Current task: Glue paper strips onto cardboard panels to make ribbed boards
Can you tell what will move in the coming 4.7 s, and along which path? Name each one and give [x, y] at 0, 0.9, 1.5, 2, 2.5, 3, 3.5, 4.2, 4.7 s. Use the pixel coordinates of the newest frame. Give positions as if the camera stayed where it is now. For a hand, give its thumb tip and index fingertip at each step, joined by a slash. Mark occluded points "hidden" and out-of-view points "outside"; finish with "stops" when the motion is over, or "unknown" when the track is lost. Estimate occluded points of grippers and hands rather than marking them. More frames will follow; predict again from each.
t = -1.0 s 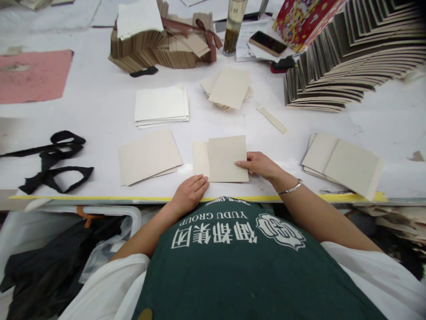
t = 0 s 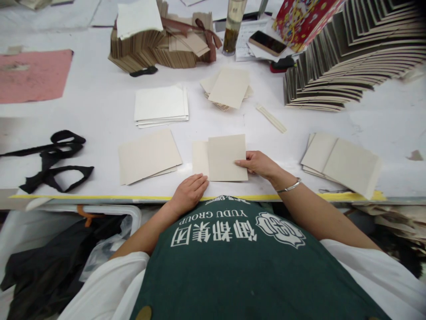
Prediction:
left hand: [204, 191]/[210, 184] [217, 180]/[211, 179] [221, 178]/[211, 177] [221, 178]/[212, 177] [222, 178]/[211, 176] [224, 176]/[214, 174] [239, 177]/[244, 174] [211, 169]/[205, 152] [211, 168]/[204, 153]
right hand: [235, 162]/[241, 165] [236, 161]/[240, 162] [245, 159]/[246, 160] [242, 159]/[244, 158] [241, 157]/[241, 155] [241, 158]/[242, 156] [241, 157]/[244, 156] [237, 154]/[244, 159] [235, 152]/[244, 158]

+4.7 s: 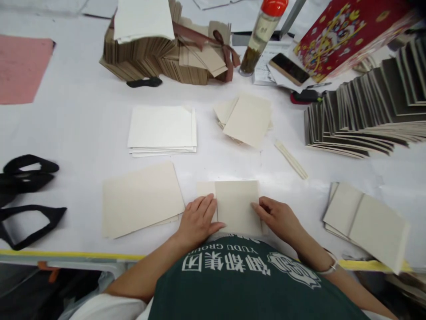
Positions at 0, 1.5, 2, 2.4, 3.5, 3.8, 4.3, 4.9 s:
small square beige panel: [238, 207] [233, 204] [234, 204] [233, 203] [263, 216] [392, 217] [379, 221] [379, 221]
large beige backing sheet: [230, 209] [228, 203] [229, 204] [225, 205] [252, 223] [373, 216] [373, 220] [373, 220]
left hand: [224, 225]/[216, 201] [218, 214]/[223, 200] [216, 212]/[222, 199] [222, 221]/[222, 199] [288, 218]/[265, 200] [319, 216]/[292, 180] [167, 224]/[159, 196] [159, 219]/[161, 207]
right hand: [254, 205]/[265, 215] [255, 194]/[259, 201] [254, 192]/[259, 196] [238, 212]/[234, 185] [273, 263]/[273, 238] outside [289, 225]/[288, 206] [187, 233]/[180, 219]

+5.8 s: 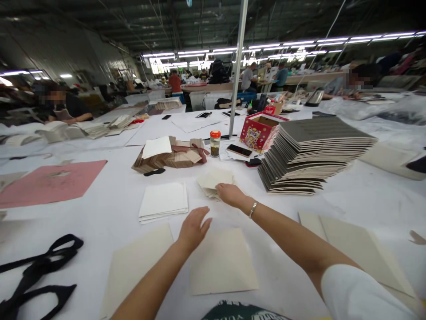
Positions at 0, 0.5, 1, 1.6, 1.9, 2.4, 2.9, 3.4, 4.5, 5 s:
small square beige panel: [217, 180] [235, 206] [236, 248] [243, 258] [230, 258] stops
left hand: [209, 220]/[210, 211] [223, 200]/[221, 194] [226, 251]/[208, 221] [204, 318]/[211, 302] outside/[211, 303] outside/[210, 305] outside/[210, 305] outside/[211, 305] [203, 318]/[208, 298] [202, 318]/[208, 297]
right hand: [219, 191]/[217, 191] [241, 215]/[240, 212] [252, 259]/[246, 248] [255, 268]/[250, 252] [240, 264]/[238, 251] [235, 268]/[234, 255] stops

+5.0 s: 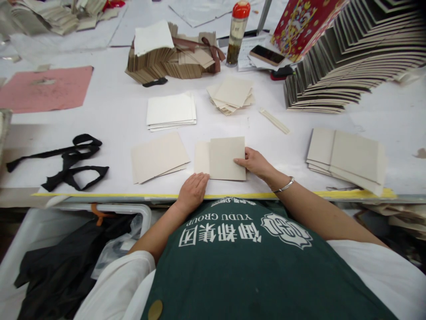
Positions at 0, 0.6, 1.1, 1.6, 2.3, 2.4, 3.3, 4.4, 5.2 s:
left hand: [204, 186]/[210, 176] [204, 186]/[211, 179] [215, 179]/[210, 179] [217, 177]/[211, 177] [238, 178]/[225, 171] [243, 178]/[230, 172] [215, 171]/[210, 161] [214, 166]/[210, 161] [211, 166]/[210, 162]
right hand: [235, 160]/[234, 154] [235, 160]/[235, 154] [235, 159]/[235, 152] [241, 159]/[244, 154] [241, 160]/[243, 154] [240, 159]/[243, 155] [238, 158]/[243, 157] [240, 150]/[247, 160] [238, 152]/[245, 162]

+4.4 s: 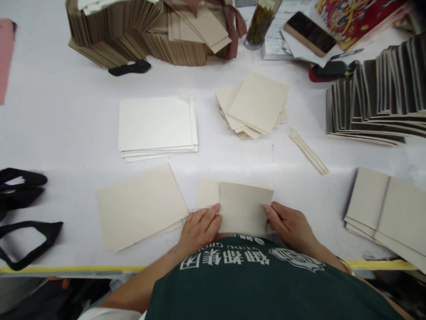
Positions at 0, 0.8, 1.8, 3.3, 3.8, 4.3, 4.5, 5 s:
small square beige panel: [244, 210] [240, 207] [232, 203] [248, 217] [410, 210] stops
large beige backing sheet: [234, 209] [232, 207] [225, 204] [235, 221] [401, 206] stops
large beige backing sheet: [141, 205] [141, 205] [141, 205] [141, 205] [141, 205] [141, 205] [141, 209] [132, 206]
left hand: [226, 233]/[219, 218] [222, 228]/[219, 218] [223, 225]/[225, 213] [296, 250]/[263, 231] unknown
right hand: [265, 209]/[273, 223] [259, 206]/[266, 215] [265, 196]/[269, 203] [305, 255]/[301, 226] outside [287, 264]/[280, 243] [254, 261]/[246, 240] [187, 254]/[179, 231]

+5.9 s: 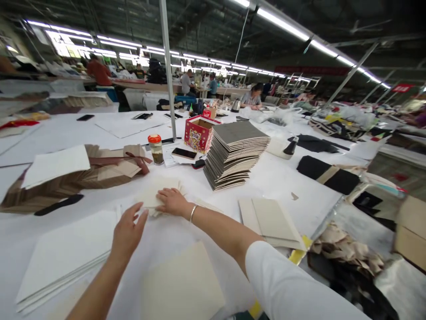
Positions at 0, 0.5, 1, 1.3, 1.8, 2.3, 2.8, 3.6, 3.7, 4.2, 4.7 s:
thin bunch of small beige panels: [158, 192] [164, 194] [162, 196] [162, 195] [163, 193] [165, 192] [167, 193] [157, 190] [156, 188] [132, 177] [142, 200]
left hand: [147, 212]/[143, 205] [150, 200]/[149, 196] [147, 201]/[151, 198] [145, 204]/[149, 197] [145, 204]/[150, 197] [163, 197]/[153, 189] [171, 200]/[157, 189] [174, 202]/[163, 188] [170, 197]/[165, 190] [128, 190]/[133, 182] [139, 214]/[151, 207]
right hand: [155, 211]/[156, 198] [159, 210]/[158, 197] [153, 213]/[157, 202] [152, 211]/[155, 207] [157, 205]/[158, 205] [171, 181]/[176, 178] [172, 179]/[173, 175] [164, 170]/[165, 176] [168, 168]/[164, 179] [158, 182]/[154, 181] [145, 213]/[147, 195]

